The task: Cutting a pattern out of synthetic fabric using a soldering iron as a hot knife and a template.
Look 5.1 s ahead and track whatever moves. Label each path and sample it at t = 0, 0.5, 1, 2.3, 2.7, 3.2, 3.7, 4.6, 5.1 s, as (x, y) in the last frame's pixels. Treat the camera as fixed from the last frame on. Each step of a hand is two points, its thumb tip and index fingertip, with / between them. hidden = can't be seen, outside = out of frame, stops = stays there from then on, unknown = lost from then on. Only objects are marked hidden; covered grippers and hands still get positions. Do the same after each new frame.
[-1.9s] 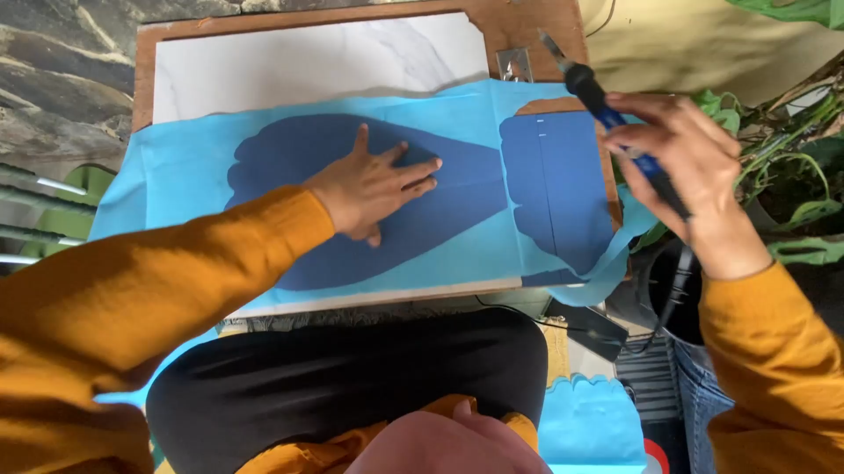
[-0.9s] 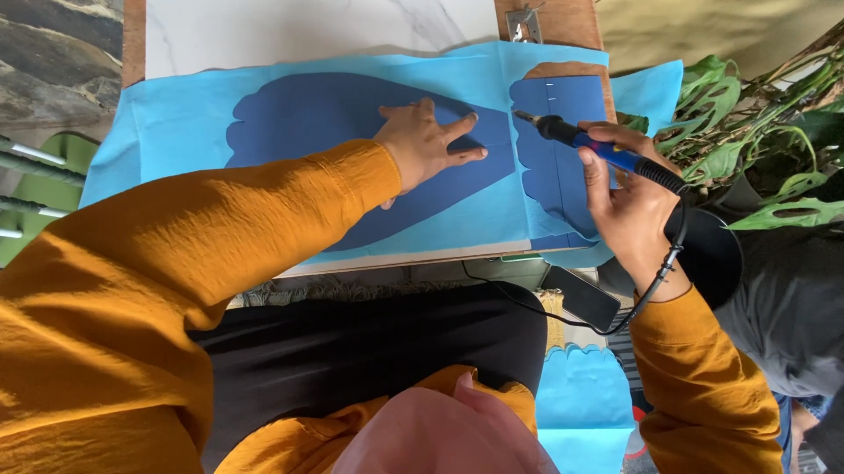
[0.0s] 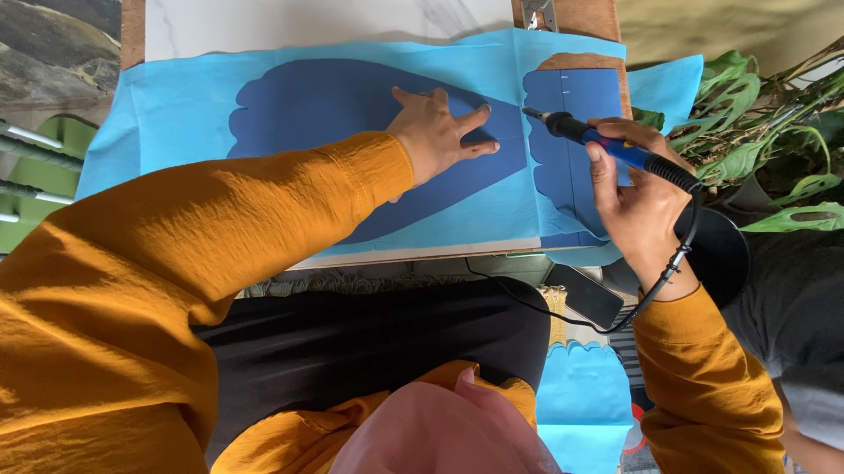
blue and black soldering iron: (608, 145) (606, 147) (606, 152) (612, 168) (615, 181) (617, 197) (620, 213) (617, 87) (633, 92)
left hand: (381, 198)/(498, 145) (424, 177)/(498, 146) (425, 178)/(498, 145) (426, 176)/(498, 143) (425, 176)/(498, 143) (420, 176)/(499, 143) (426, 174)/(500, 144) (381, 197)/(468, 120) (379, 200)/(469, 121)
right hand: (595, 146)/(604, 127) (589, 149)/(600, 132) (590, 153)/(602, 135) (600, 169)/(610, 152) (601, 182)/(610, 165) (603, 198)/(616, 188) (604, 210)/(615, 198) (600, 83)/(599, 84) (615, 88)/(613, 94)

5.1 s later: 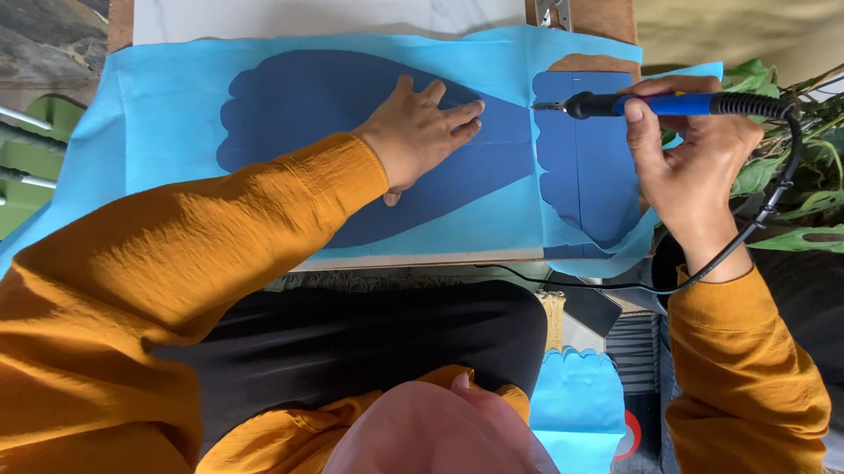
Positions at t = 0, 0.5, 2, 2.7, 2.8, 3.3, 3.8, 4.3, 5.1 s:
blue and black soldering iron: (651, 105) (636, 98) (590, 79) (560, 64) (553, 61) (529, 52) (511, 46) (484, 36) (447, 20)
left hand: (377, 202)/(474, 124) (379, 204)/(475, 125) (380, 202)/(478, 125) (390, 208)/(454, 118) (390, 207)/(452, 118) (392, 208)/(442, 114) (391, 207)/(442, 116) (397, 206)/(410, 94) (403, 202)/(380, 81)
right hand: (633, 101)/(628, 106) (619, 96)/(619, 112) (570, 81)/(574, 77) (536, 65)/(543, 63) (527, 65)/(535, 57) (504, 58)/(515, 51) (488, 52)/(498, 43) (460, 43)/(478, 41) (423, 28)/(438, 22)

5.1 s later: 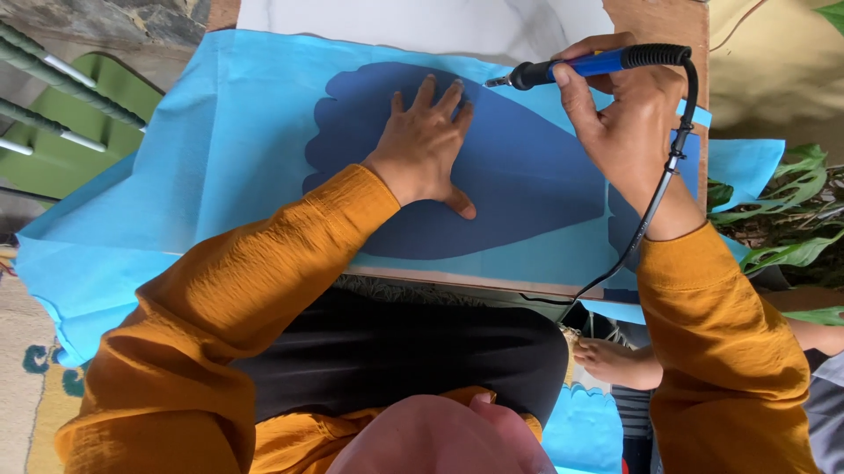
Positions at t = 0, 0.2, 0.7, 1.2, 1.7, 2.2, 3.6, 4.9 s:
blue and black soldering iron: (582, 66) (569, 60) (542, 49) (522, 40) (498, 35) (473, 27) outside (454, 13)
left hand: (472, 222)/(470, 103) (476, 219)/(470, 103) (464, 202)/(459, 111) (460, 205)/(445, 110) (461, 204)/(446, 108) (464, 202)/(433, 109) stops
right hand: (560, 69)/(567, 65) (546, 63)/(556, 65) (519, 52)/(530, 50) (497, 42)/(520, 62) (472, 39)/(491, 44) (448, 38)/(461, 24) outside (428, 28)/(437, 9)

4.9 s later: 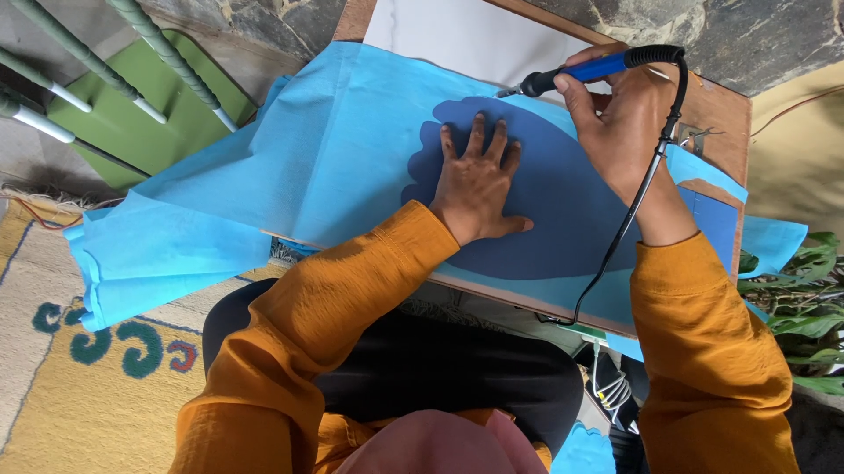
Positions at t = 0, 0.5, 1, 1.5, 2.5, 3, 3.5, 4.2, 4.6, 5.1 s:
blue and black soldering iron: (585, 71) (562, 67) (549, 69) (536, 67) (516, 74) (526, 79) (523, 80) (530, 83) (518, 80) (504, 80)
left hand: (531, 228)/(515, 143) (529, 227)/(509, 142) (532, 227)/(509, 140) (531, 227)/(508, 140) (531, 226)/(508, 148) (534, 224)/(502, 145) (531, 222)/(503, 155) stops
right hand: (560, 78)/(568, 64) (535, 70)/(542, 63) (521, 74)/(532, 62) (508, 71)/(516, 64) (489, 79)/(499, 70) (498, 88)/(509, 76) (494, 90)/(510, 85) (501, 92)/(516, 85) (489, 89)/(503, 82) (476, 90)/(487, 81)

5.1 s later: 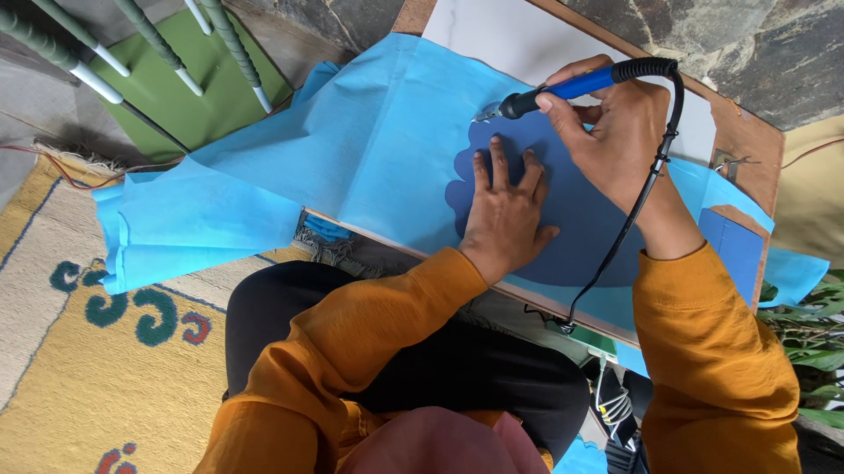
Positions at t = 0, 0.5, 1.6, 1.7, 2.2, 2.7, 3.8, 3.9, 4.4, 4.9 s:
blue and black soldering iron: (571, 88) (570, 89) (568, 101) (570, 105) (569, 109) (558, 112) (551, 130) (552, 129) (551, 131) (558, 136)
left hand: (557, 231)/(541, 162) (558, 230)/(540, 164) (556, 229)/(540, 174) (556, 228)/(537, 177) (549, 236)/(536, 172) (544, 237)/(537, 180) (545, 236)/(534, 178) (545, 236)/(536, 181) (543, 237)/(532, 193) (531, 237)/(531, 202)
right hand: (541, 95)/(552, 88) (541, 98)/(552, 91) (536, 113)/(550, 103) (536, 116)/(552, 107) (536, 120)/(549, 111) (524, 121)/(536, 115) (515, 141)/(530, 133) (518, 143)/(531, 131) (519, 143)/(529, 134) (522, 150)/(535, 141)

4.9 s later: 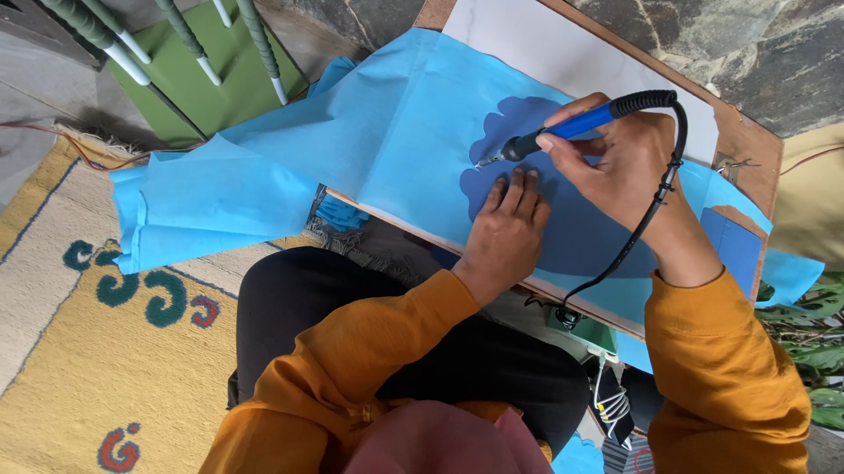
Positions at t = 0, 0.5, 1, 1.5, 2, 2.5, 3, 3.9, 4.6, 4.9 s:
blue and black soldering iron: (572, 126) (570, 126) (575, 131) (557, 127) (551, 128) (548, 142) (549, 147) (555, 154) stops
left hand: (540, 228)/(541, 194) (541, 235)/(540, 194) (540, 232)/(541, 193) (540, 236)/(541, 193) (540, 240)/(540, 191) (540, 237)/(540, 193) (534, 234)/(535, 203) (535, 238)/(538, 197) (538, 244)/(538, 201) (537, 244)/(539, 211)
right hand: (539, 138)/(550, 131) (537, 138)/(548, 131) (542, 140)/(553, 136) (523, 138)/(535, 134) (520, 139)/(532, 134) (516, 155)/(530, 147) (517, 158)/(527, 153) (521, 167)/(534, 156) (523, 176)/(531, 167) (521, 174)/(532, 164)

